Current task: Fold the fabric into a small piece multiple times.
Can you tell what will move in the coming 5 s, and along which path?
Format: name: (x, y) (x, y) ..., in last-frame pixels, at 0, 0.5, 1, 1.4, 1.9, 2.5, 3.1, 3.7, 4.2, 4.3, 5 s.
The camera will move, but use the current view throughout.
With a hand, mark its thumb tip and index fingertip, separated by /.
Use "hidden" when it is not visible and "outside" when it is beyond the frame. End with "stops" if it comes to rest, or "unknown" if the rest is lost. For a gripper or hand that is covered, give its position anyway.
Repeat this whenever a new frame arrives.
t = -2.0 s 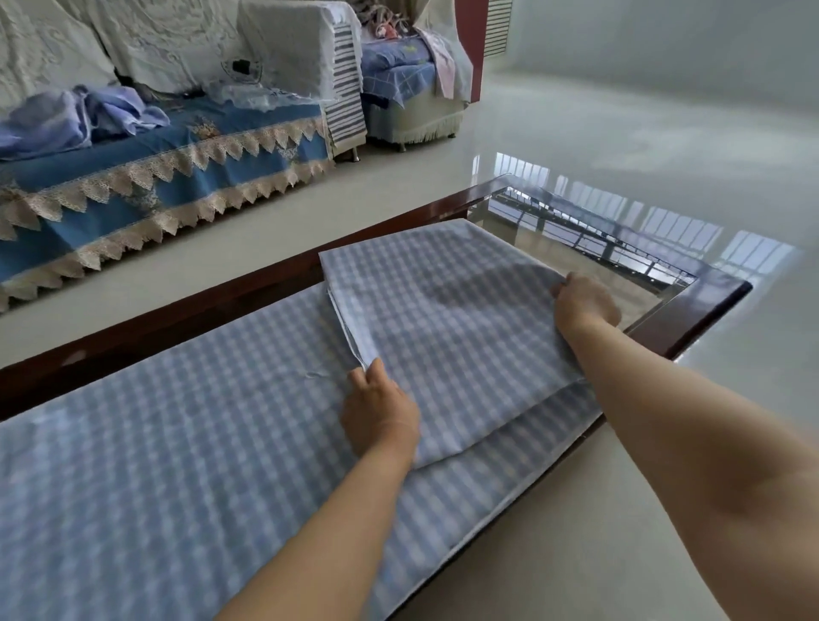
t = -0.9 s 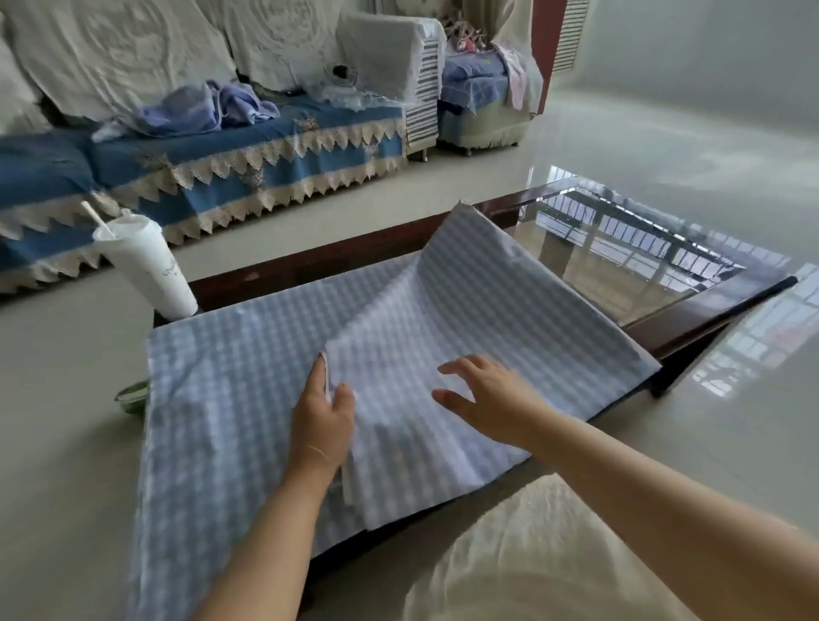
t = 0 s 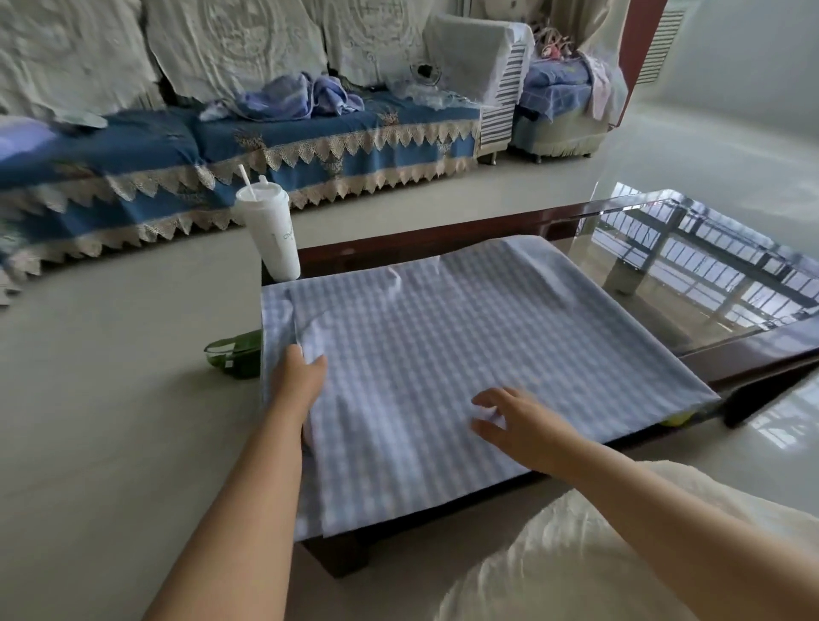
blue and white checkered fabric: (454, 359) (445, 359) (443, 360) (440, 360) (444, 356) (518, 305) (533, 341) (538, 341) (500, 338) stops
left hand: (320, 356)/(307, 358) (281, 361)/(276, 366) (270, 373)/(271, 381) (273, 377)/(267, 388) (288, 376)/(301, 373) (580, 296)/(563, 272) (515, 342)/(498, 322) (462, 347)/(460, 358) (463, 352)/(456, 329) (477, 362)/(474, 338) (480, 361)/(481, 337)
right hand: (469, 417)/(470, 396) (435, 467)/(432, 405) (438, 502)/(425, 428) (436, 497)/(423, 427) (466, 445)/(453, 407) (665, 306)/(603, 334) (623, 345)/(632, 347) (633, 353)/(643, 358) (588, 363)/(591, 337) (584, 379)/(559, 349) (591, 430)/(572, 362)

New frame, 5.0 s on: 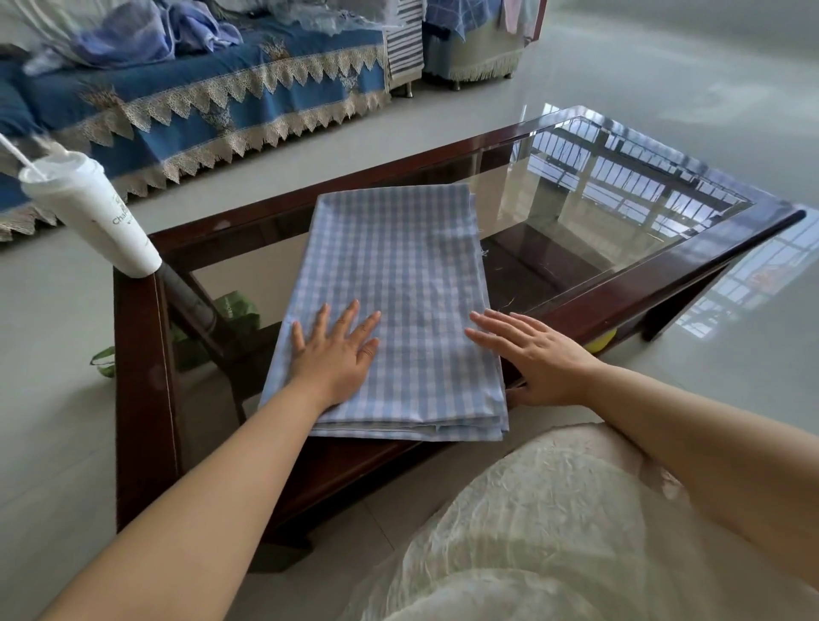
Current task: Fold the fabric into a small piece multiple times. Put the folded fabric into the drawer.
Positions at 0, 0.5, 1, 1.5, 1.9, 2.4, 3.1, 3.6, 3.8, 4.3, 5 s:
blue and white checkered fabric: (394, 305) (395, 304) (397, 299) (393, 295) (390, 283) (395, 293) stops
left hand: (375, 337)/(376, 307) (374, 337)/(375, 309) (362, 333)/(371, 316) (274, 358)/(292, 323) (280, 339)/(292, 341) (282, 306)/(285, 340) (301, 332)/(300, 277) (371, 328)/(362, 292) (341, 316)/(342, 289) stops
right hand: (495, 391)/(469, 323) (485, 371)/(459, 344) (483, 355)/(450, 329) (496, 326)/(480, 322) (477, 320)/(484, 336) (471, 313)/(485, 338) (493, 313)/(505, 325) (434, 321)/(439, 290) (448, 327)/(454, 289) (495, 358)/(476, 309) (492, 324)/(453, 289)

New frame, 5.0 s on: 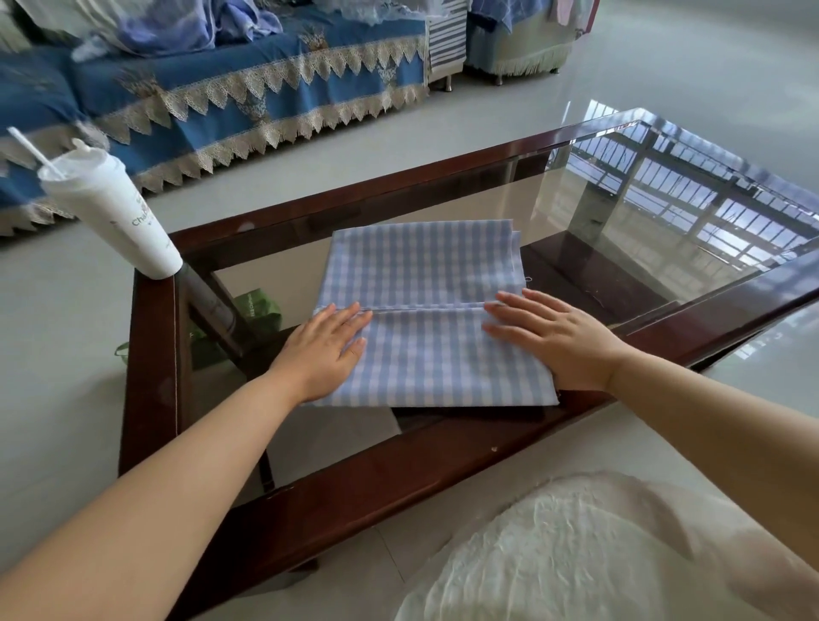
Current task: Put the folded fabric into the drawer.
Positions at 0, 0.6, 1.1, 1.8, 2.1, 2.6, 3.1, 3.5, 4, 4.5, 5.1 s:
blue and white checkered fabric: (426, 314) (424, 301) (433, 325) (445, 345) (441, 347) (446, 427) (472, 445) outside outside outside outside
left hand: (361, 338)/(366, 309) (319, 338)/(329, 309) (322, 327)/(320, 345) (423, 313)/(417, 277) (424, 308)/(421, 287) (445, 340)/(417, 355) (509, 368)/(463, 353) outside outside outside outside
right hand: (529, 359)/(488, 318) (528, 321)/(511, 308) (537, 316)/(552, 332) (488, 303)/(503, 260) (448, 317)/(471, 289) (437, 398)/(496, 375) (493, 430)/(523, 420) outside outside outside outside

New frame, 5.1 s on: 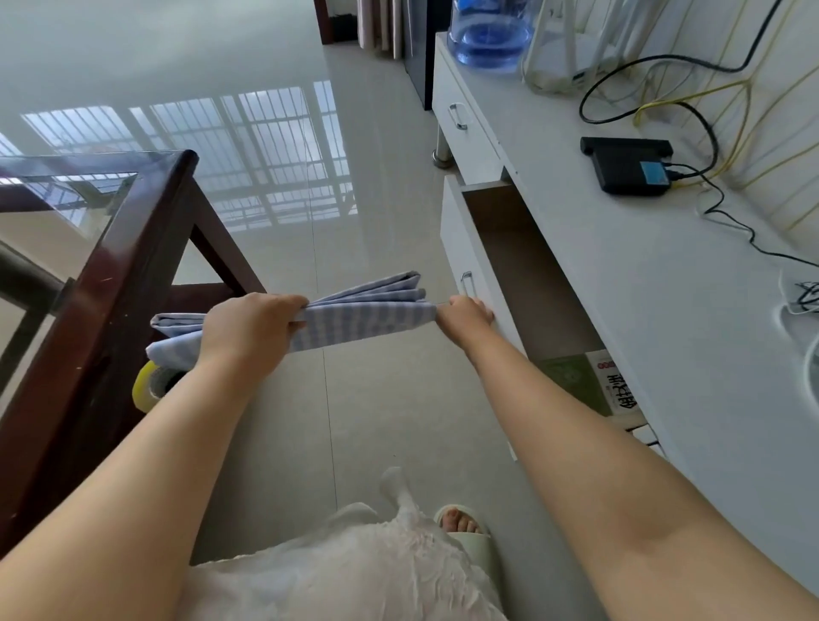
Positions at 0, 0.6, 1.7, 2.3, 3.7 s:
blue and white checkered fabric: (307, 325) (318, 315) (496, 264) (539, 275) (559, 292)
white drawer with metal handle: (512, 301) (525, 319) (525, 319) (525, 319) (541, 315)
left hand: (297, 312)/(304, 305) (307, 298)/(304, 304) (480, 236)/(474, 251) (526, 262)/(524, 260) (505, 267)/(514, 270)
right hand: (439, 304)/(448, 309) (430, 292)/(426, 289) (596, 275)/(600, 256) stops

